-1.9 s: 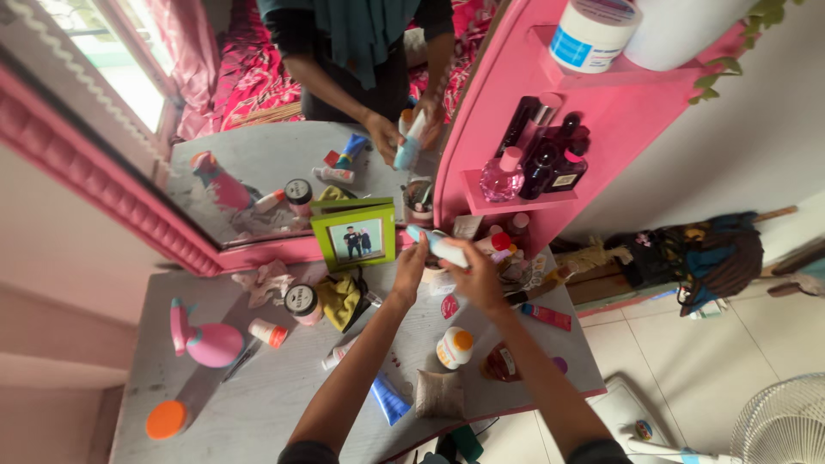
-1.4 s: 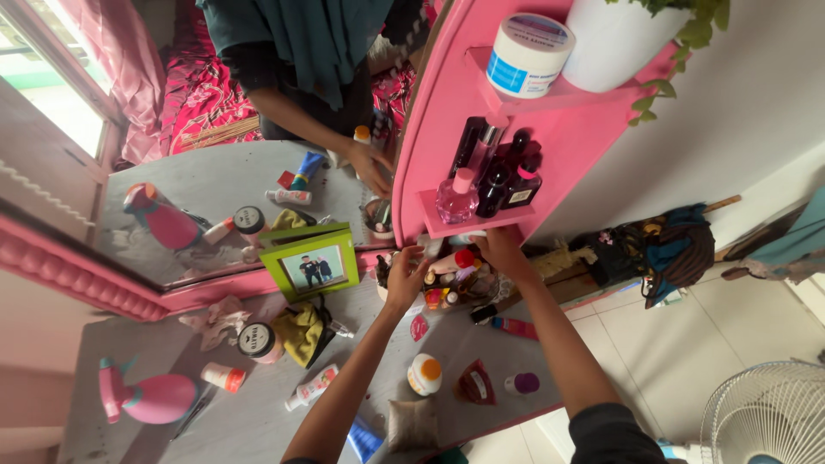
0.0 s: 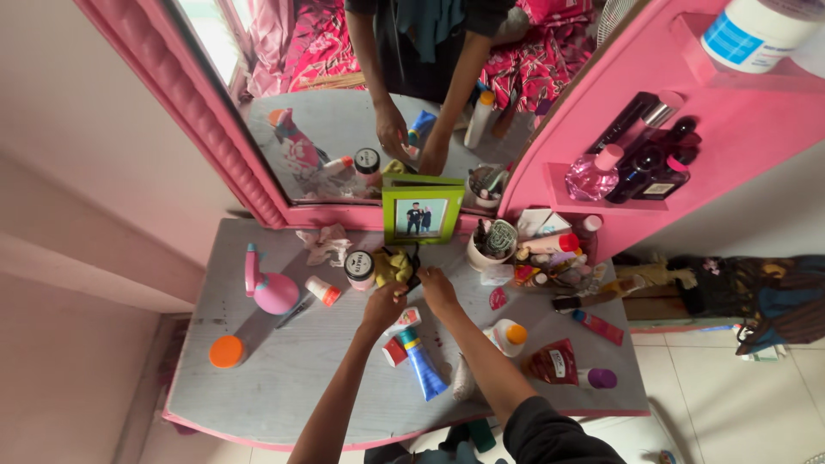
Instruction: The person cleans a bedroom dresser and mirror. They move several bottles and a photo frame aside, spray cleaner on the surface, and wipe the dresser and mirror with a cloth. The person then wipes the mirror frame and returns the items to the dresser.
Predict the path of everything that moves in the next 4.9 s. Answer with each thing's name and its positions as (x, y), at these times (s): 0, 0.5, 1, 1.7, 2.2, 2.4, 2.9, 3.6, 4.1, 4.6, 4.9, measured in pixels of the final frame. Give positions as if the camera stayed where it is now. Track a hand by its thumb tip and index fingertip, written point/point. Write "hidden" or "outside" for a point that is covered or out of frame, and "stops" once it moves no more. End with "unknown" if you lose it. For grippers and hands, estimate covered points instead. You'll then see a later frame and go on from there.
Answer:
small silver clipper: (411, 287) (493, 246) hidden hidden hidden hidden hidden hidden hidden hidden hidden
small white lotion bottle with red label: (405, 320) (405, 320) (405, 320) (411, 311) (421, 273) (424, 267) (423, 257) (465, 230) (468, 234) (515, 171) (567, 148)
blue sunscreen tube: (424, 367) (424, 367) (424, 367) (431, 377) (416, 338) (417, 339) (452, 320) (516, 272) (478, 259) (480, 261) (484, 267)
left hand: (403, 298)/(405, 287) (417, 293)/(418, 284) (399, 310)/(401, 303) (406, 319)/(400, 300) (422, 274)/(410, 264) (427, 268)/(415, 259) (425, 250)/(416, 247) (467, 241)/(463, 224) (468, 242)/(466, 226) (519, 183)/(512, 156) (569, 152)/(566, 125)
right hand: (424, 280)/(417, 268) (502, 242)/(506, 234) (487, 234)/(488, 237) (418, 356)/(410, 353) (450, 304)/(448, 291) (412, 321)/(433, 294) (445, 280)/(459, 278) (507, 271)/(510, 258) (485, 261)/(477, 252) (479, 263)/(479, 238) (489, 272)/(491, 251)

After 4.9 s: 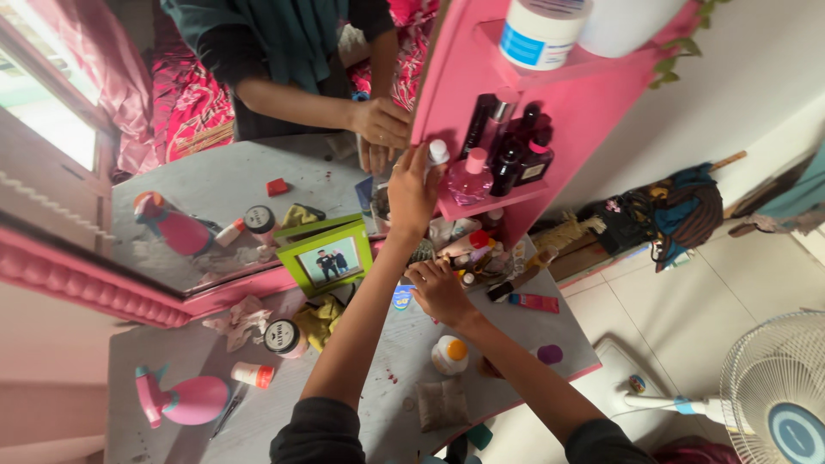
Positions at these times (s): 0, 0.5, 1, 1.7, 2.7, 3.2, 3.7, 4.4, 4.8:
small white lotion bottle with red label: (437, 161) (456, 155) stops
dark red pouch with white label: (489, 366) (489, 366) (509, 361) (377, 276) (377, 259) (379, 266) stops
white bottle with orange cap: (450, 354) (450, 354) (450, 354) (450, 354) (450, 354) (452, 353) (400, 299) (424, 295) (424, 295)
left hand: (440, 164)/(428, 140) (433, 195)/(431, 182) (410, 265)/(407, 255) (379, 286)/(365, 266) (372, 272)/(358, 261) (367, 307)/(356, 293) (407, 311)/(389, 296) (408, 311)/(400, 313) (470, 310)/(465, 309)
right hand: (412, 294)/(407, 274) (452, 300)/(456, 284) (509, 349)/(512, 341) (382, 268)/(367, 262) (392, 279)/(388, 266) (447, 348)/(452, 334) (401, 295)/(395, 285) (548, 277)/(552, 277) (538, 318)/(540, 309)

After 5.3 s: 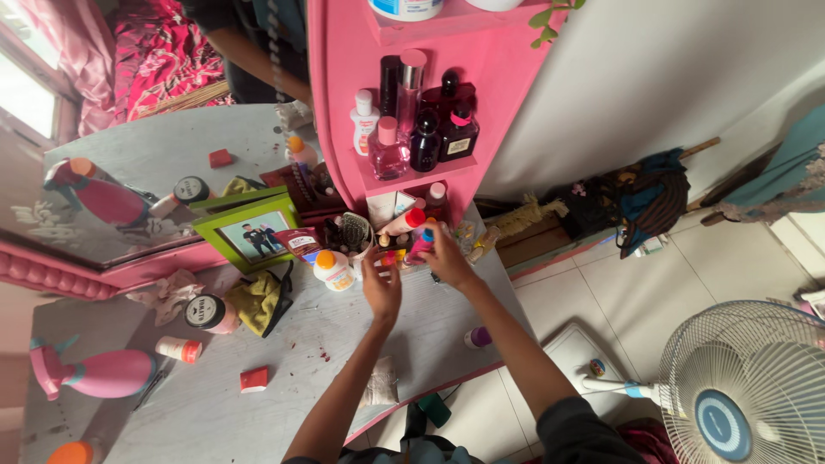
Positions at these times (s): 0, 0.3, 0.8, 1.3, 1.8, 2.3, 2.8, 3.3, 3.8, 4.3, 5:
pink tube with blue cap: (421, 245) (398, 251) (412, 257) stops
amber bottle with yellow label: (480, 249) (480, 249) (475, 244) (469, 240) (391, 207) (402, 7) outside hidden hidden hidden hidden
small bottle with purple cap: (478, 338) (478, 338) (478, 338) (478, 338) (478, 338) (478, 338) (478, 338) (478, 338) (459, 254) (438, 243) (438, 243)
black wristwatch: (443, 272) (443, 272) (443, 272) (443, 272) (443, 272) (443, 272) (443, 272) (443, 272) (443, 272) (443, 272) (471, 284)
left hand: (395, 264)/(377, 246) (378, 272)/(366, 256) (382, 268)/(377, 255) (421, 250)/(415, 233) (395, 234)/(380, 201) (374, 80)/(338, 8) (382, 3)/outside (423, 275)/(422, 255) (407, 290)/(400, 274) (399, 279)/(393, 266) (425, 265)/(425, 257)
right hand: (422, 254)/(422, 227) (400, 259)/(389, 242) (462, 229)/(473, 221) (475, 218)/(490, 209) (378, 220)/(390, 198) (372, 37)/outside outside (498, 351)/(475, 313) (446, 260)/(460, 244) (452, 243)/(463, 241) (471, 271)/(474, 267)

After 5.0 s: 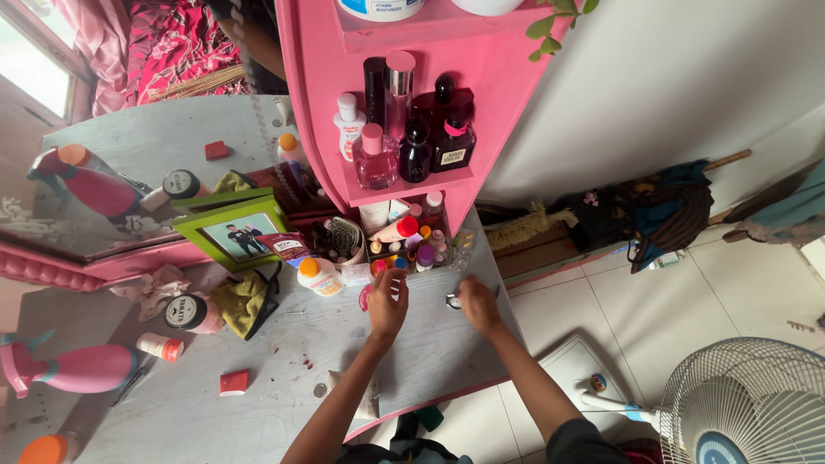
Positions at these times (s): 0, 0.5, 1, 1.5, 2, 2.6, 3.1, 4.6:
black wristwatch: (456, 300) (471, 246) (462, 253) stops
small round pink packet: (365, 298) (364, 298) (364, 298) (386, 274) (440, 172) (451, 160) stops
pink jar with black lid: (192, 313) (192, 313) (192, 313) (192, 313) (192, 313) (192, 313) (192, 313) (275, 270)
olive green cloth: (242, 300) (242, 300) (242, 300) (242, 300) (242, 300) (242, 300) (242, 300) (237, 335)
left hand: (403, 281)/(403, 273) (378, 279)/(379, 273) (366, 300)/(353, 296) (380, 284)/(374, 275) (414, 190)/(407, 174) (433, 189)/(434, 182) (209, 333)/(181, 325) (216, 329)/(205, 320)
right hand: (456, 287)/(460, 283) (477, 225)/(479, 236) (463, 240)/(478, 239) (410, 286)/(416, 274) (455, 176)/(457, 173) (452, 186)/(459, 191) (246, 329)/(244, 301) (253, 289)/(241, 255)

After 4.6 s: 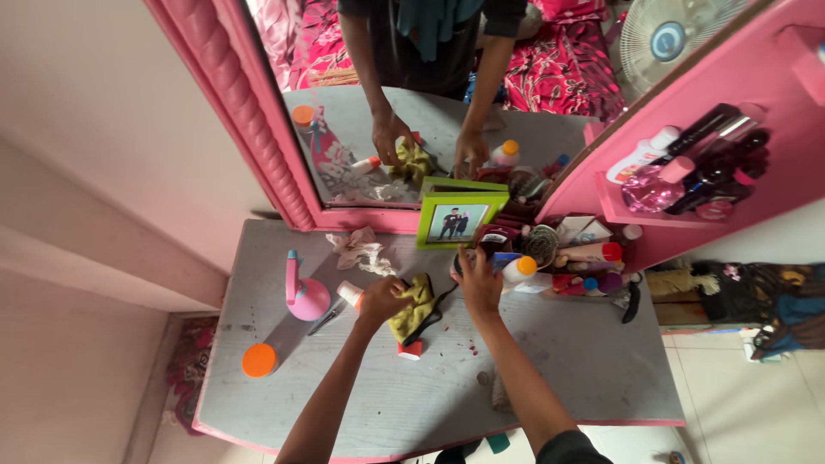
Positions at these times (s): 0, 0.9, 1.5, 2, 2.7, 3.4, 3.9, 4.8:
olive green cloth: (414, 309) (402, 274) (408, 276) stops
small white bottle with coral cap: (351, 294) (365, 304) (425, 325) (538, 359) hidden hidden hidden hidden
small red box: (410, 349) (410, 349) (459, 323) (565, 356) hidden hidden hidden hidden
clear bag of cotton swabs: (503, 389) (503, 389) (503, 389) (503, 389) (490, 408) (522, 342) (568, 301) (527, 306)
left hand: (413, 300)/(402, 288) (374, 316)/(363, 297) (434, 341)/(423, 315) (533, 379)/(539, 350) (513, 422)/(529, 386) (531, 334)/(527, 319) (494, 314)/(490, 303) (447, 318)/(443, 313)
right hand: (455, 275)/(463, 245) (412, 280)/(407, 267) (451, 322)/(453, 317) (561, 359)/(559, 348) (594, 365)/(597, 358) (543, 347)/(558, 330) (582, 299)/(587, 286) (492, 400)/(489, 387)

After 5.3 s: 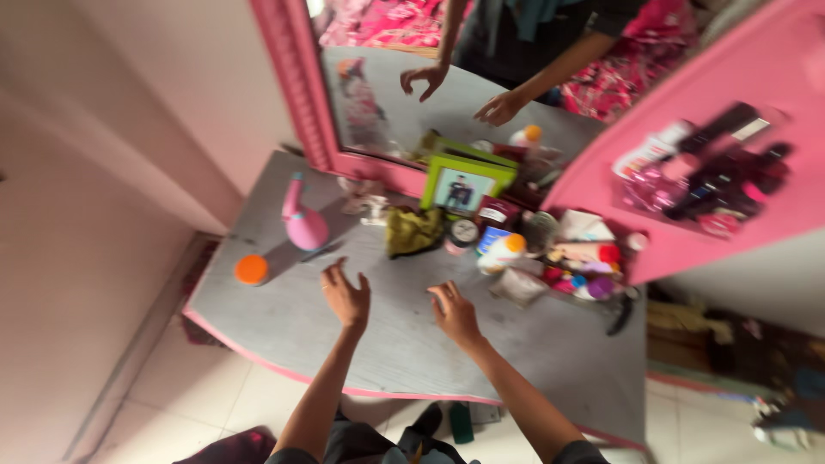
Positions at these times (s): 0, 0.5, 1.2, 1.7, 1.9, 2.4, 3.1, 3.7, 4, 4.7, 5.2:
olive green cloth: (412, 229) (412, 229) (412, 229) (412, 229) (412, 229) (412, 229) (374, 198) (320, 157) (278, 180) (359, 232) (366, 269)
jar with orange lid: (251, 269) (256, 261) (471, 223) (473, 223) (475, 225) (473, 208) stops
thin metal tweezers: (318, 253) (311, 249) (524, 267) (543, 240) hidden hidden hidden hidden hidden hidden hidden
pink spray bottle: (304, 226) (304, 226) (304, 226) (304, 226) (304, 226) (304, 226) (302, 203) (226, 198) (230, 202) (277, 242) (318, 289)
left hand: (359, 276)/(344, 260) (276, 262)/(244, 245) (480, 236)/(474, 199) (481, 241)/(464, 215) (481, 245)/(465, 221) (459, 243)/(437, 216) (301, 180)/(295, 162) (209, 162)/(200, 143) (215, 161)/(210, 145) (282, 201)/(285, 191) (341, 250)/(345, 241)
right hand: (434, 300)/(431, 290) (329, 254)/(321, 242) (522, 269)/(531, 271) (538, 245)/(548, 241) (537, 244)/(541, 244) (481, 224)/(484, 219) (376, 203)/(385, 195) (310, 167)/(313, 159) (289, 197)/(291, 191) (373, 244)/(379, 233) (445, 260)/(448, 254)

